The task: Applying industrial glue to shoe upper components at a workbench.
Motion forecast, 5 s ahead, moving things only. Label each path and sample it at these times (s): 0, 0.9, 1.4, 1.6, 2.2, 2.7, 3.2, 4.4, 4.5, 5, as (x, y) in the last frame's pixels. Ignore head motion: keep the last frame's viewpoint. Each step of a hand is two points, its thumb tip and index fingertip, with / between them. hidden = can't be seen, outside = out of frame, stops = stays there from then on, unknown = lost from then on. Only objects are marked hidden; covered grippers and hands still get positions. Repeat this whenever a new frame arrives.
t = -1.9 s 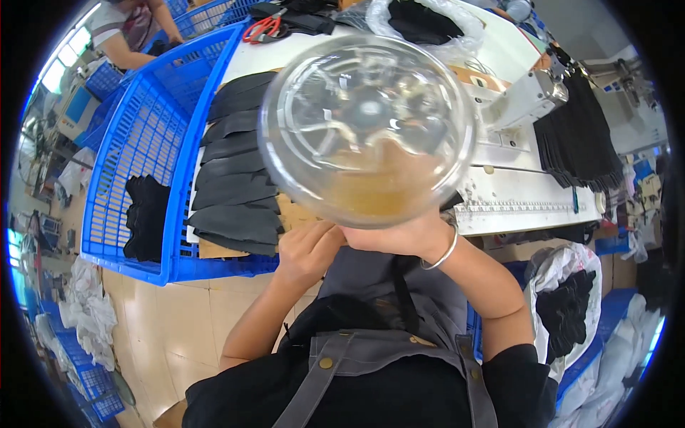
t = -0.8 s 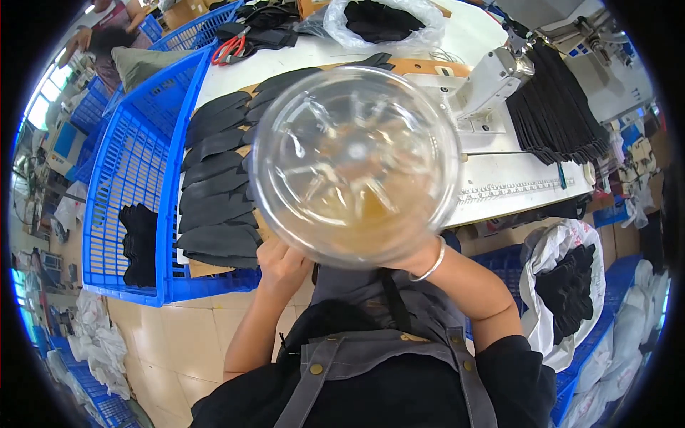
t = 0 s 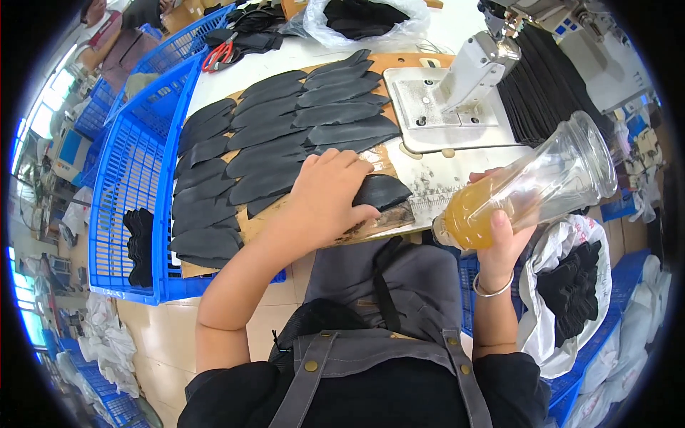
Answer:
clear plastic bottle of yellow glue: (527, 187) (454, 181) (461, 186) (465, 186) (465, 189) (466, 190) (475, 184) (428, 96) (476, 102) (351, 141)
black curved shoe upper piece: (375, 192) (287, 151) (176, 140) (159, 152) (206, 152) (206, 151) (193, 174) stops
left hand: (372, 213)/(368, 171) (259, 147)/(254, 147) (159, 137)/(152, 141) (144, 146)/(139, 151) (206, 168)/(200, 169) (208, 170)/(199, 172) (205, 176)/(176, 157) (298, 239)/(301, 225) stops
right hand: (496, 210)/(514, 165) (466, 215)/(437, 167) (476, 221)/(442, 170) (483, 222)/(448, 170) (484, 223)/(446, 175) (484, 226)/(450, 175) (489, 219)/(456, 162) (381, 166)/(414, 110) (424, 154)/(467, 107) (317, 221)/(328, 157)

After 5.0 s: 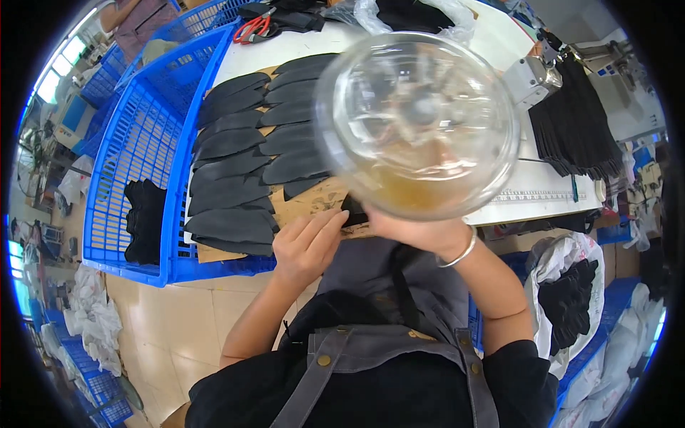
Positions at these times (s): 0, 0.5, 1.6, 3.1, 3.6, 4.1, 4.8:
clear plastic bottle of yellow glue: (417, 134) (569, 198) (496, 175) (389, 127) (421, 101) (535, 174) (572, 194)
black curved shoe upper piece: (356, 209) (356, 209) (334, 144) (225, 168) stops
left hand: (330, 228)/(339, 211) (393, 216)/(381, 175) (313, 141)/(304, 143) (335, 233)/(339, 218) (336, 229)/(341, 215) (331, 230)/(339, 213) (359, 217)/(351, 195)
right hand: (369, 209)/(392, 145) (555, 204)/(559, 173) (510, 199)/(474, 158) (338, 218)/(358, 131) (366, 185)/(403, 114) (452, 191)/(508, 136) (549, 190)/(567, 171)

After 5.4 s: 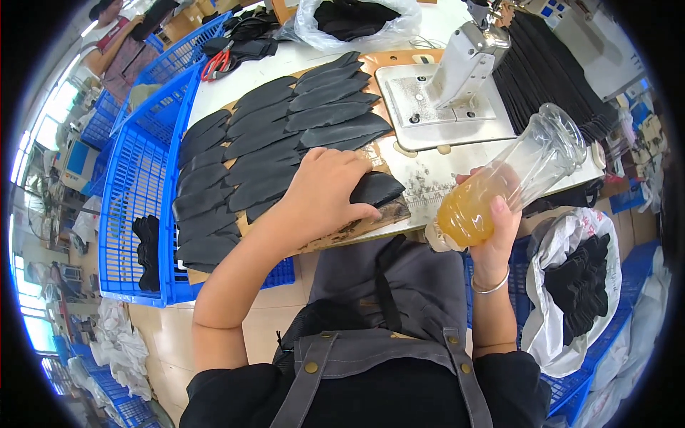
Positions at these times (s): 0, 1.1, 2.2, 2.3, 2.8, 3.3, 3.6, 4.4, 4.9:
clear plastic bottle of yellow glue: (508, 180) (447, 176) (456, 175) (454, 175) (455, 178) (453, 181) (452, 181) (337, 131) (296, 136)
black curved shoe upper piece: (371, 188) (280, 153) (214, 223) (210, 219) (201, 213) (210, 221) (209, 225) (203, 226) (203, 226)
left hand: (373, 212)/(365, 172) (254, 159)/(250, 163) (210, 231)/(198, 232) (207, 229)/(195, 229) (194, 228)/(188, 223) (199, 233)/(195, 230) (198, 234)/(192, 229) (303, 247)/(300, 230) (300, 247)/(298, 229)
right hand: (495, 198)/(494, 163) (470, 195)/(429, 157) (478, 196)/(438, 155) (478, 197)/(439, 156) (478, 201)/(440, 159) (477, 203)/(440, 162) (475, 203)/(438, 162) (290, 216)/(297, 140) (276, 220)/(283, 143)

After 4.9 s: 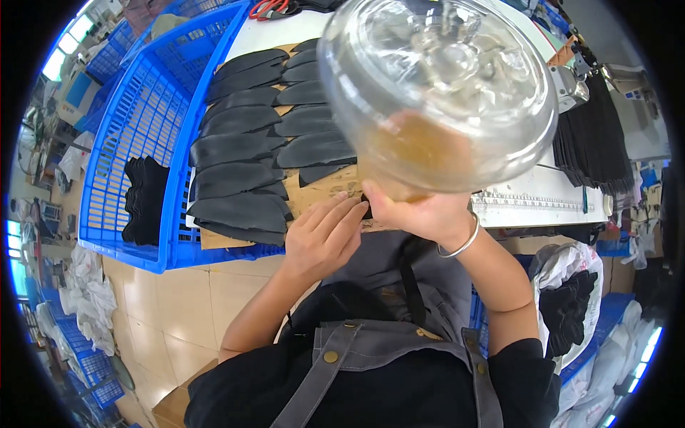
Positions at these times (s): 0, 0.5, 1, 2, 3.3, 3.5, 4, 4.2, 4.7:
clear plastic bottle of yellow glue: (431, 107) (586, 169) (421, 167) (568, 217) (529, 186) (532, 191) (494, 117) (428, 121) (405, 127)
black curved shoe upper piece: (412, 185) (412, 185) (423, 184) (441, 181) (239, 202) stops
left hand: (353, 224)/(361, 204) (347, 222)/(359, 204) (338, 227)/(343, 217) (441, 204)/(442, 161) (250, 214)/(232, 212) (252, 208)/(219, 188) (362, 233)/(365, 207) (354, 233)/(358, 214) (351, 228)/(356, 211)
right hand: (368, 192)/(414, 108) (532, 167)/(570, 137) (395, 221)/(433, 138) (555, 237)/(551, 197) (548, 207)/(513, 163) (553, 215)/(520, 167) (409, 191)/(443, 99) (366, 217)/(381, 130) (382, 187)/(427, 105)

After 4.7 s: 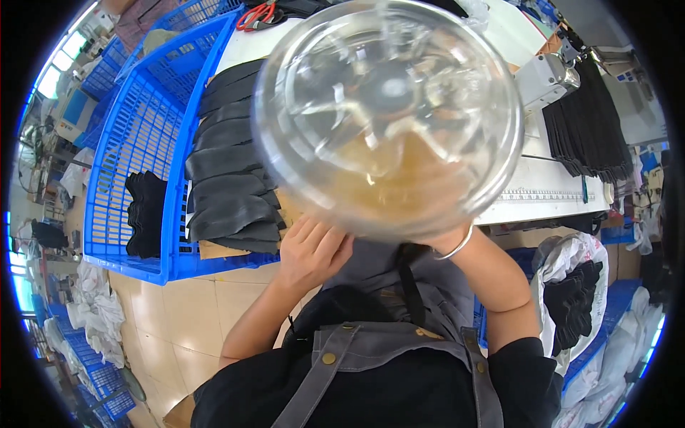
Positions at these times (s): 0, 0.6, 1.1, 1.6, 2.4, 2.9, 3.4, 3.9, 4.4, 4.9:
clear plastic bottle of yellow glue: (387, 128) (557, 160) (556, 138) (563, 202) (518, 182) (520, 181) (526, 185) (536, 197) (504, 113) (373, 128)
black curved shoe upper piece: (405, 185) (405, 185) (405, 185) (428, 181) (426, 174) (231, 10) (325, 50) stops
left hand: (346, 231)/(349, 214) (343, 231)/(351, 211) (341, 231)/(344, 214) (439, 207)/(441, 150) (425, 175)/(415, 163) (233, 8)/(220, 15) (323, 56)/(315, 54) (309, 28)/(284, 21) (350, 225)/(352, 207) (339, 228)/(343, 219)
right hand: (369, 189)/(409, 104) (460, 198)/(512, 131) (490, 177)/(526, 143) (558, 216)/(550, 182) (530, 211)/(492, 161) (533, 210)/(494, 161) (544, 214)/(506, 168) (553, 228)/(517, 175) (427, 178)/(460, 96) (349, 216)/(365, 127)

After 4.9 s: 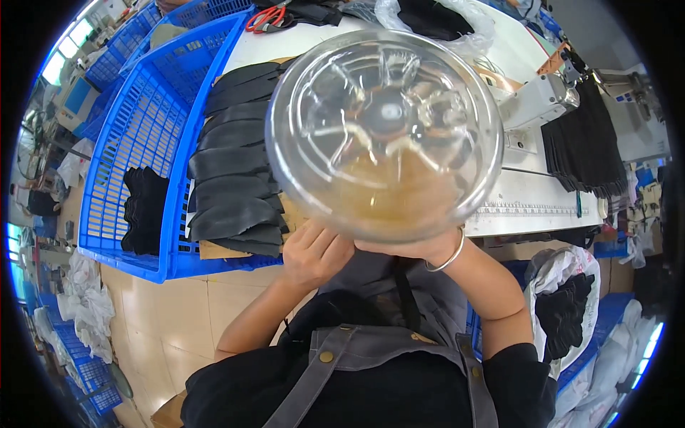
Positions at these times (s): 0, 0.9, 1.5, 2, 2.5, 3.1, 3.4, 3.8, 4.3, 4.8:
clear plastic bottle of yellow glue: (384, 141) (372, 168) (578, 215) (561, 215) (518, 200) (524, 199) (532, 204) (538, 207) (488, 126) (395, 148)
black curved shoe upper piece: (411, 199) (411, 199) (411, 199) (434, 192) (421, 165) (332, 63) (333, 71) (326, 76) stops
left hand: (341, 236)/(346, 227) (341, 231)/(352, 215) (427, 224)/(422, 178) (435, 209)/(434, 175) (412, 166)/(400, 160) (321, 58)/(315, 59) (336, 79)/(325, 78) (342, 79)/(319, 45) (351, 233)/(357, 217) (345, 238)/(351, 218)
right hand: (356, 225)/(377, 141) (370, 233)/(407, 152) (561, 218)/(575, 194) (556, 236)/(544, 194) (533, 220)/(495, 176) (544, 223)/(507, 180) (548, 227)/(515, 185) (555, 233)/(525, 184) (414, 200)/(445, 118) (354, 228)/(382, 136)

